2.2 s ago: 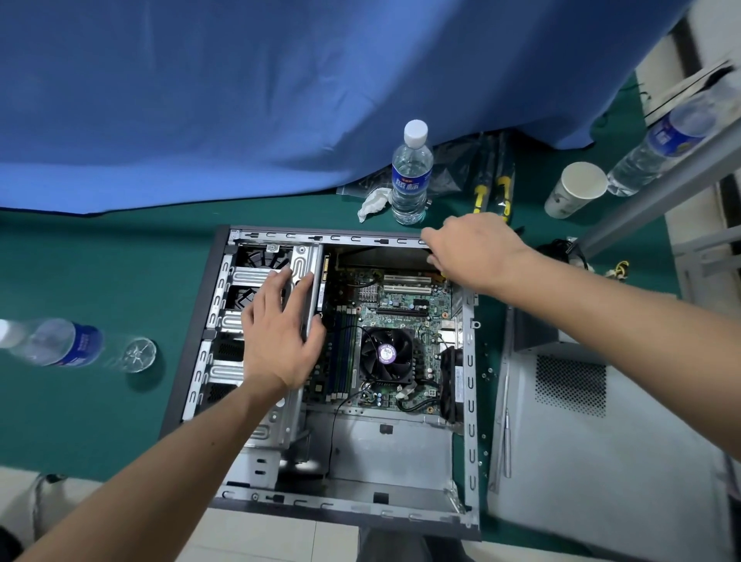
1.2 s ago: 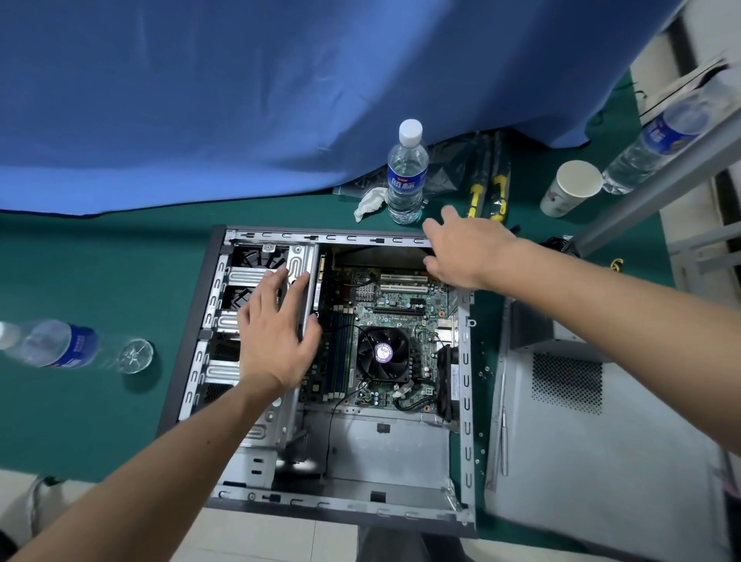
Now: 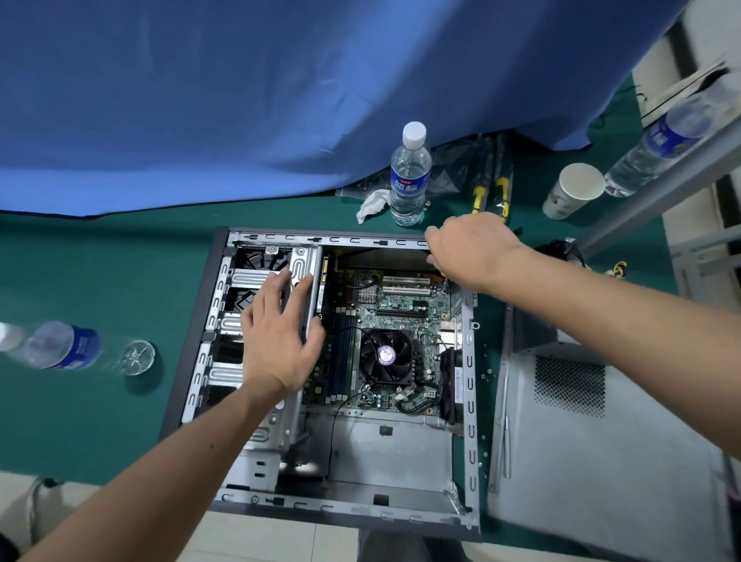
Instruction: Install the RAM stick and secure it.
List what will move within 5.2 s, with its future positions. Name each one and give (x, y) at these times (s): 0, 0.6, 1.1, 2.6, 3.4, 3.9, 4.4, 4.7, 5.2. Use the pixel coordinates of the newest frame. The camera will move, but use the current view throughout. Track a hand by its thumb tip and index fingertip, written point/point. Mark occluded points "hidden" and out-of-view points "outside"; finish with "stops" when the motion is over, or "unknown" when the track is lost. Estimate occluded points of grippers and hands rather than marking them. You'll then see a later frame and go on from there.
green and yellow screwdriver: (446, 277) (447, 278) (447, 276) (495, 418) (529, 329) (481, 317) (468, 300) (471, 294) (486, 324)
small silver screw: hidden hidden hidden hidden (488, 347) (436, 336) (430, 321) (429, 304) (401, 291)
left hand: (315, 317)/(306, 279) (317, 317)/(308, 280) (316, 316)/(306, 278) (329, 324)/(302, 278) (359, 319)/(338, 283) (438, 343)/(442, 330) (430, 327)/(435, 315) (423, 312)/(430, 302) (400, 299)/(401, 285)
right hand: (432, 251)/(444, 243) (426, 251)/(454, 253) (425, 253)/(455, 252) (484, 440)/(488, 442) (487, 340)/(490, 347) (435, 324)/(441, 341) (428, 324)/(432, 326) (441, 307)/(452, 325) (482, 330)/(496, 336)

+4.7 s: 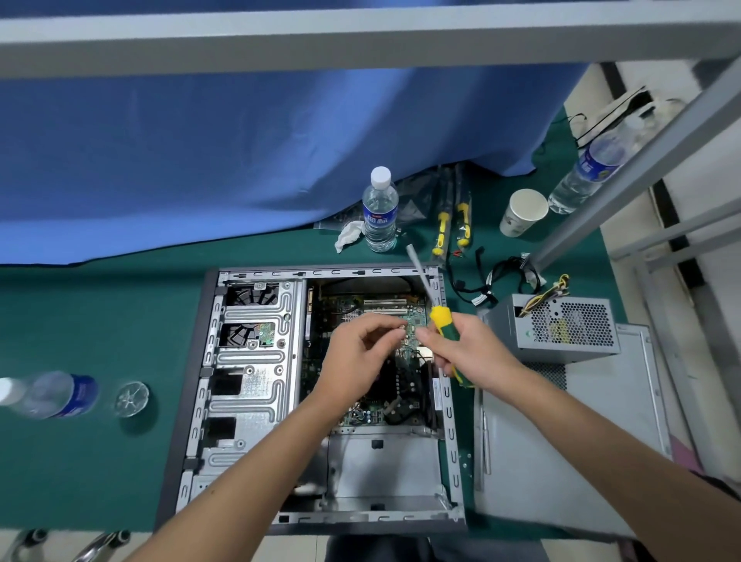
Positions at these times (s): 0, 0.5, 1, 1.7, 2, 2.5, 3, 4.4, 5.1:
green and yellow screwdriver: (440, 315) (457, 339) (458, 339) (438, 305) (428, 284) (430, 282) (425, 294) (424, 313) (416, 308)
small silver screw: (405, 327) (381, 317) (379, 327) (381, 330) (390, 326) hidden hidden hidden hidden
left hand: (401, 334)/(406, 325) (380, 324)/(380, 312) (375, 331)/(376, 324) (376, 332)/(375, 329) (387, 326)/(384, 322) (414, 326)/(413, 323) (417, 333)/(412, 312) (320, 311)/(304, 279) (312, 315)/(293, 278)
right hand: (416, 328)/(427, 342) (453, 344)/(466, 348) (463, 345)/(478, 348) (453, 297)/(453, 280) (442, 270)/(436, 252) (423, 265)/(415, 251) (416, 286)/(415, 270) (413, 280)/(428, 289) (417, 293)/(414, 288)

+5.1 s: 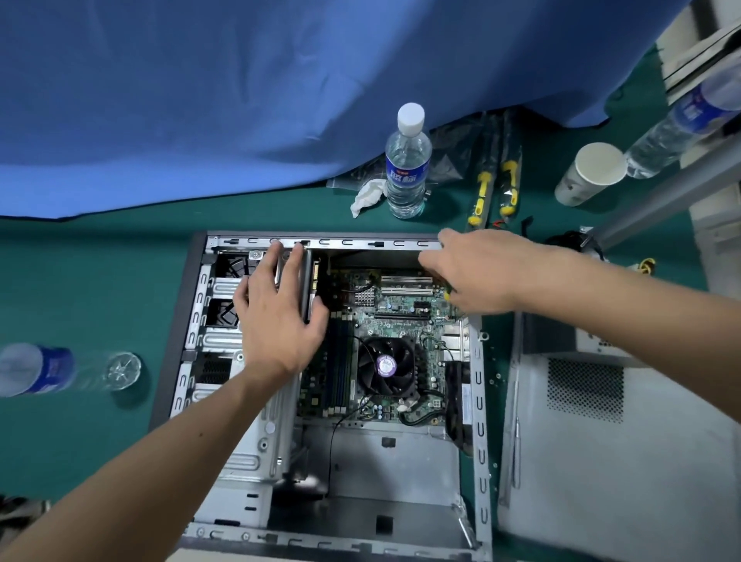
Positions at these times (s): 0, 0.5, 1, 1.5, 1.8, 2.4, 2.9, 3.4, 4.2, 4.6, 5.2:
right hand: (449, 276)/(446, 270) (438, 272)/(461, 281) (439, 269)/(449, 266) (448, 274)/(436, 270) (435, 279)/(446, 274) (458, 278)/(436, 282) (456, 278)/(447, 277) (451, 269)/(446, 268) (439, 275)/(445, 267) (447, 277)/(446, 277) (428, 274)/(455, 282)

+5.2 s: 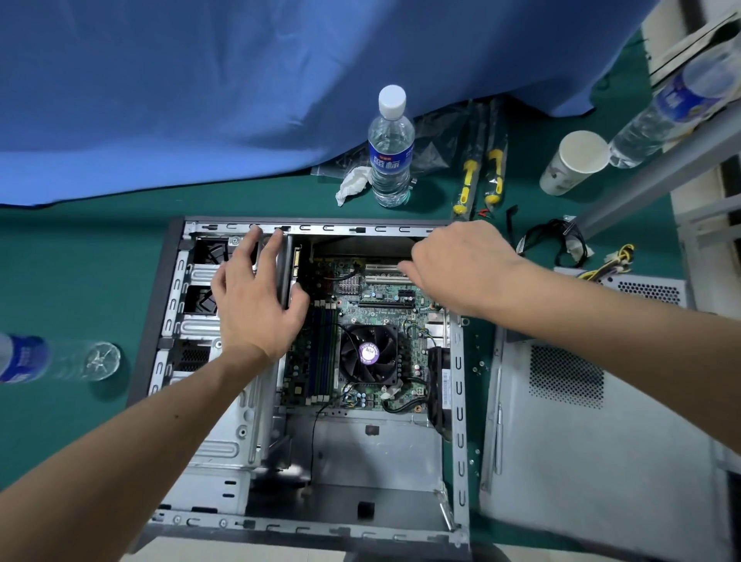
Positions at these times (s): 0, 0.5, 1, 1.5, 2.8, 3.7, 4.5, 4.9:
green and yellow screwdriver: hidden hidden hidden (433, 288) (439, 264) (500, 432) (524, 363) (452, 316)
small silver screw: hidden hidden hidden hidden hidden hidden (482, 376) (408, 347)
left hand: (296, 284)/(275, 235) (297, 285)/(275, 236) (296, 284)/(274, 235) (297, 285)/(276, 237) (296, 283)/(276, 236) (314, 346)/(291, 283) (311, 344)/(290, 282) (318, 339)/(309, 295)
right hand: (407, 258)/(434, 266) (409, 261)/(424, 248) (442, 255)/(432, 262) (438, 268)/(433, 262) (460, 259)/(470, 265) (484, 457)/(484, 453) (483, 376)/(485, 379) (409, 343)/(418, 349)

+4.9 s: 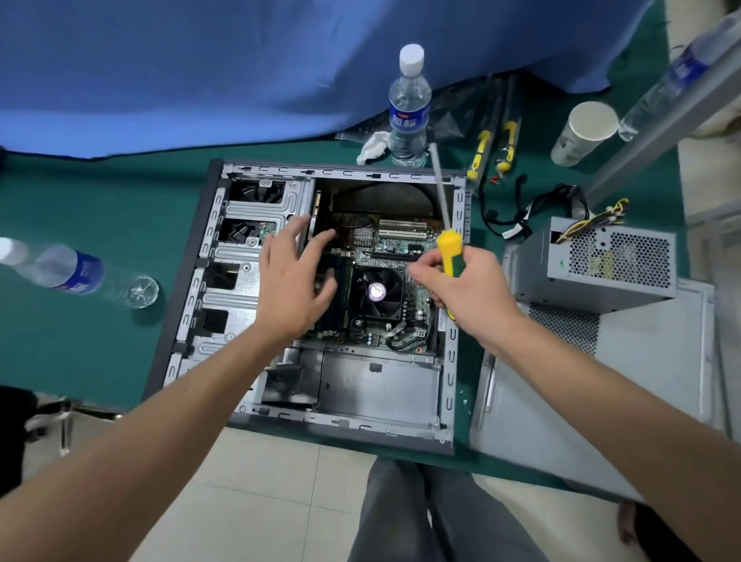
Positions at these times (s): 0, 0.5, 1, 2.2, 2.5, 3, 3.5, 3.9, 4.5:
green and yellow screwdriver: (449, 241) (413, 267) (417, 269) (422, 300) (415, 306) (414, 325) (409, 326) (415, 326) (416, 327)
small silver screw: (409, 268) (387, 293) (377, 284) (367, 336) (402, 352) (422, 359) hidden hidden hidden
left hand: (332, 269)/(326, 230) (390, 306)/(393, 295) (373, 292)/(378, 283) (365, 337)/(364, 330) (401, 358)/(397, 354) (416, 358)/(411, 363) (409, 349)/(404, 348) (411, 351)/(408, 349) (412, 352)/(405, 354)
right hand: (410, 264)/(418, 270) (383, 288)/(391, 301) (390, 278)/(407, 301) (440, 305)/(422, 284) (408, 303)/(408, 292) (410, 313)/(407, 318) (412, 317)/(405, 324) (416, 319)/(406, 328) (409, 323)/(403, 326)

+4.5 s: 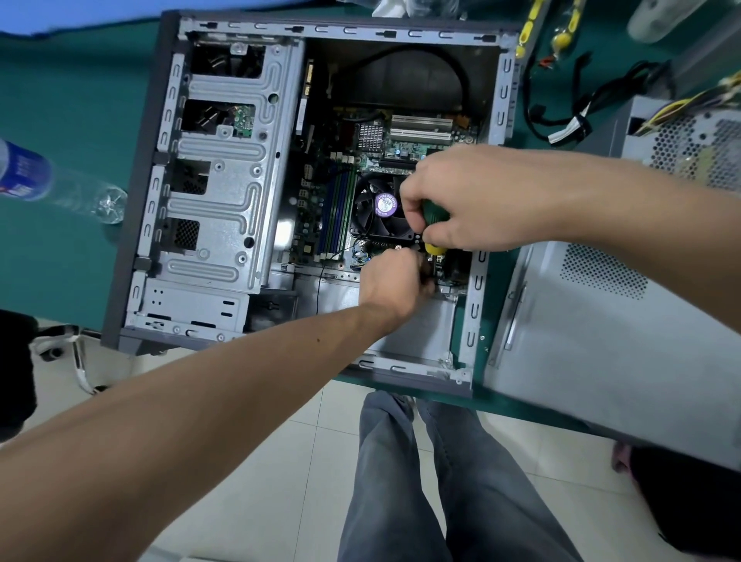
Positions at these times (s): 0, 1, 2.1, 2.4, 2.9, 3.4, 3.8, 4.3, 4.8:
green and yellow screwdriver: (435, 241) (440, 238) hidden hidden (424, 250) (439, 253) (440, 253) (438, 253) (440, 260)
left hand: (423, 281)/(415, 282) (422, 277)/(417, 279) (281, 226)/(246, 172) (283, 225)/(255, 170) (272, 224)/(246, 170) stops
right hand: (426, 237)/(418, 240) (431, 258)/(427, 249) (400, 236)/(418, 221) (397, 232)/(422, 231) (420, 243)/(406, 234) (439, 231)/(421, 229) (442, 225)/(421, 221) (424, 215)/(430, 209) (419, 231)/(435, 214)

